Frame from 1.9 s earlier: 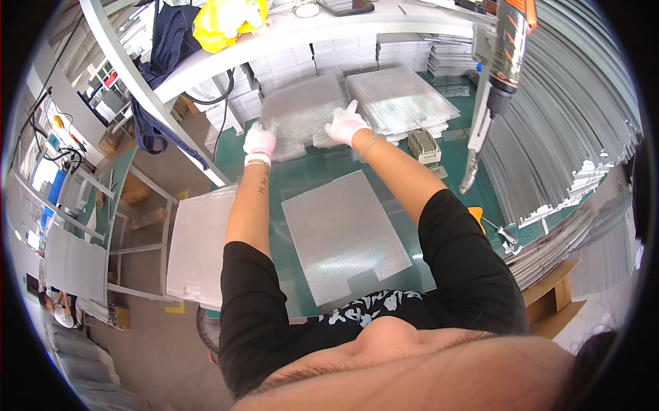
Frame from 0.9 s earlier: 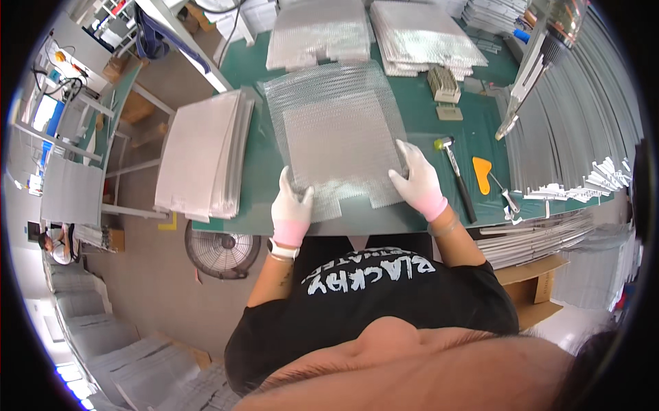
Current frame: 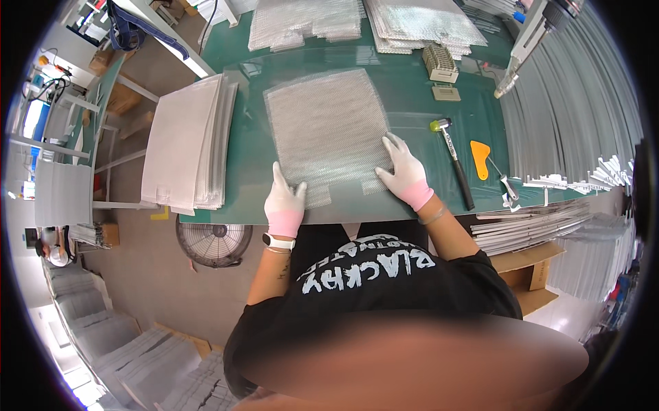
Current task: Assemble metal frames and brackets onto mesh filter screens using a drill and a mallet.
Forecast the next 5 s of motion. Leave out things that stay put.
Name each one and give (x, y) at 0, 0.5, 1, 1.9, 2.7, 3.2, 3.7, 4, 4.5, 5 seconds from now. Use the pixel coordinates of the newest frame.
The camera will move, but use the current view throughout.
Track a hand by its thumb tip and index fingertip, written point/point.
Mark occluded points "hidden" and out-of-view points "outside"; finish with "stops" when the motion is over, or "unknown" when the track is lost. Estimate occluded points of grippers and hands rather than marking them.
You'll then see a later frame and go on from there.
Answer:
shiny notched metal mesh sheet: (422, 18) (422, 18) (422, 18) (422, 18) (440, 29) (428, 23) (431, 32) (296, 104) (332, 123) (336, 127)
left hand: (304, 184)/(275, 162) (299, 183)/(272, 157) (305, 185)/(299, 158) (304, 185)/(299, 158) (303, 186)/(298, 159) (304, 181)/(299, 155) (315, 175)/(299, 145) (291, 175)/(279, 150) (311, 169)/(282, 139) (314, 170)/(289, 144)
right hand: (380, 170)/(386, 137) (383, 170)/(388, 140) (352, 17)/(354, 15) outside (377, 11)/(380, 10) (414, 29)/(434, 24) (445, 78)/(474, 53) (360, 198)/(380, 148) (388, 155)/(403, 115) (384, 156)/(392, 132)

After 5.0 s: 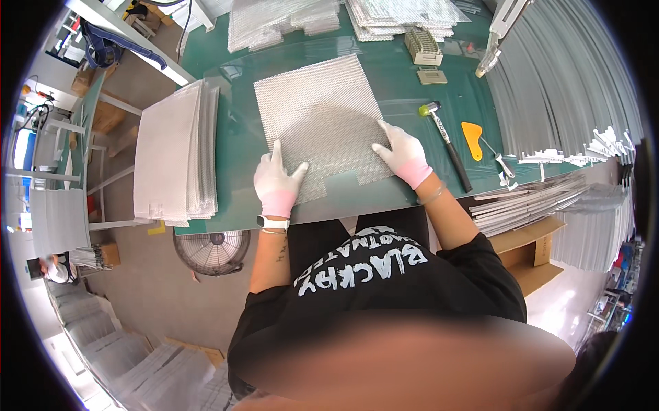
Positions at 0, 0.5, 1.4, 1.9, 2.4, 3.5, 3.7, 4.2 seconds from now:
shiny notched metal mesh sheet: (323, 121) (326, 126) (330, 156) (334, 163) (331, 160) (354, 184) stops
small grey-beige latch bracket: (431, 77) (430, 76) (357, 243) (357, 237) (351, 239) (392, 237) stops
left hand: (305, 167)/(277, 143) (302, 165)/(287, 131) (327, 218)/(339, 217) (335, 233)/(340, 222) (342, 227)/(350, 229) (385, 215)/(387, 184) (385, 216)/(387, 185) (379, 215)/(381, 184)
right hand: (375, 146)/(381, 121) (414, 79)/(431, 72) (357, 243)/(355, 241) (358, 229)/(348, 226) (374, 210)/(370, 215) (392, 215)/(385, 216) (392, 215)/(387, 215) (385, 213)/(379, 215)

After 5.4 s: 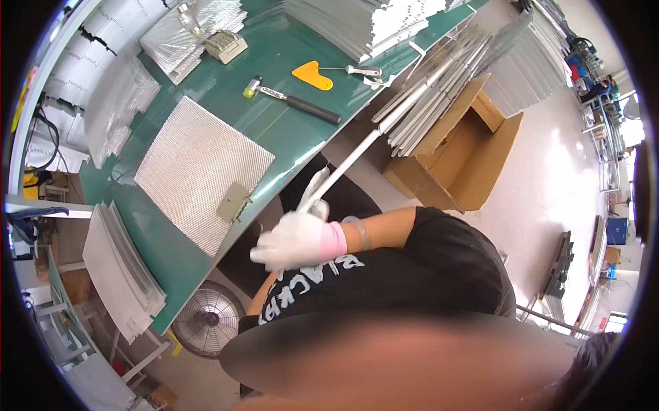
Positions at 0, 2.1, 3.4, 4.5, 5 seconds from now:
shiny notched metal mesh sheet: (201, 173) (201, 173) (201, 173) (104, 157) (61, 97)
small grey-beige latch bracket: (233, 202) (233, 202) (233, 202) (186, 244) (116, 178)
bendable aluminium frame strip: (355, 154) (249, 193) (298, 170) (306, 206) (242, 165)
left hand: (320, 188)/(312, 180) (244, 153)/(247, 143) (247, 199)/(266, 181) (144, 296)/(135, 275) (98, 240)/(91, 237)
right hand: (287, 260)/(279, 248) (261, 203)/(240, 181) (228, 145)/(231, 144) (233, 125)/(239, 126) (183, 89)/(206, 93)

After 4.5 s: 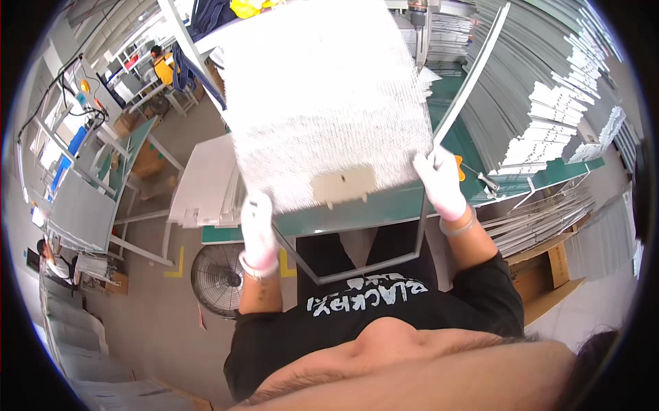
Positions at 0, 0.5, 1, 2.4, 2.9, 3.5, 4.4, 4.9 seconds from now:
shiny notched metal mesh sheet: (327, 103) (321, 45) (327, 98) (332, 121) (329, 123) (336, 145) (339, 148) (336, 161)
small grey-beige latch bracket: (343, 185) (332, 119) (342, 168) (343, 170) (340, 167) (347, 187) (343, 175) (345, 194)
bendable aluminium frame strip: (422, 221) (402, 176) (402, 164) (402, 159) (396, 155) (407, 148) (401, 149) (416, 149)
left hand: (266, 192)/(267, 178) (270, 136)/(266, 129) (290, 167)/(282, 149) (256, 147)/(247, 133) (259, 146)/(254, 134) (277, 171)/(268, 158) (260, 145)/(258, 139) (294, 204)/(291, 180)
right hand: (416, 151)/(417, 154) (397, 113)/(406, 125) (400, 136)/(397, 118) (401, 108)/(402, 103) (399, 113)/(405, 116) (395, 144)/(393, 132) (403, 113)/(414, 122) (388, 170)/(380, 150)

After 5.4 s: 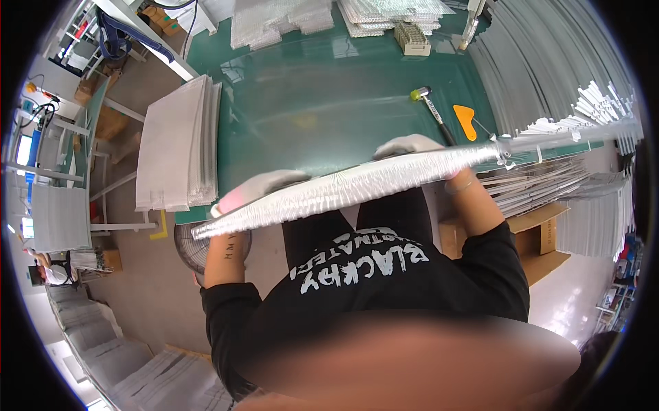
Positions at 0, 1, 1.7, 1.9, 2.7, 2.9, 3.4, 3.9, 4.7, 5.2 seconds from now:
shiny notched metal mesh sheet: (345, 188) (353, 218) (342, 127) (348, 129) (334, 142) (326, 140) (323, 135) (328, 140) (340, 149) (376, 108)
small grey-beige latch bracket: (337, 163) (334, 156) (351, 166) (354, 172) (342, 183) (337, 184) (334, 182) (340, 184) (354, 177) hidden
bendable aluminium frame strip: (479, 157) (425, 164) (437, 119) (443, 125) (434, 140) (429, 140) (423, 142) (431, 142) (431, 146) (419, 101)
left hand: (289, 209)/(304, 174) (256, 274)/(286, 258) (254, 139)/(253, 126) (252, 135)/(250, 122) (256, 120)/(193, 114) (262, 104)/(204, 97) (238, 109)/(209, 94) (230, 118)/(212, 104) (259, 127)/(228, 111) (335, 78)/(375, 61)
right hand: (399, 170)/(382, 154) (451, 217)/(458, 182) (459, 81)/(433, 52) (454, 77)/(408, 48) (370, 95)/(306, 82) (372, 85)/(294, 76) (366, 85)/(292, 71) (360, 89)/(297, 78) (321, 109)/(299, 84) (442, 135)/(445, 122)

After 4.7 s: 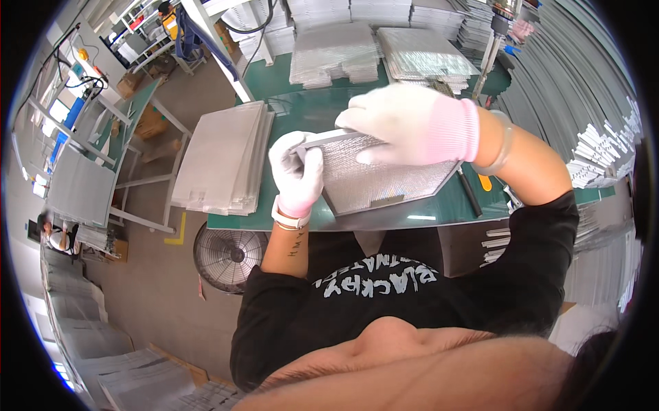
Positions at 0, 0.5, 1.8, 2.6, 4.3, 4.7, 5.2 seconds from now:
shiny notched metal mesh sheet: (379, 177) (410, 146) (354, 122) (356, 112) (342, 118) (350, 196) (372, 215)
small grey-beige latch bracket: (387, 200) hidden (309, 112) (314, 103) hidden (322, 155) (356, 174)
bendable aluminium frame strip: (448, 179) (441, 143) (357, 98) (362, 81) (340, 105) (393, 175) (422, 210)
black-handled mallet with yellow-green tip: (466, 189) (456, 173) (464, 177) (462, 171) stops
power drill with screw feeder attachment: (502, 12) (502, 12) (502, 12) (472, 33) (495, 49) (485, 53) (486, 71)
left hand: (315, 152)/(293, 133) (383, 121)/(412, 111) (446, 136)/(430, 129) (448, 115)/(437, 111) (423, 165)/(409, 163) (337, 269)/(332, 269) (350, 171)/(340, 166)
right hand: (370, 143)/(356, 121) (459, 184)/(463, 173) (468, 190)/(470, 165) outside outside outside (499, 15)/(486, 22)

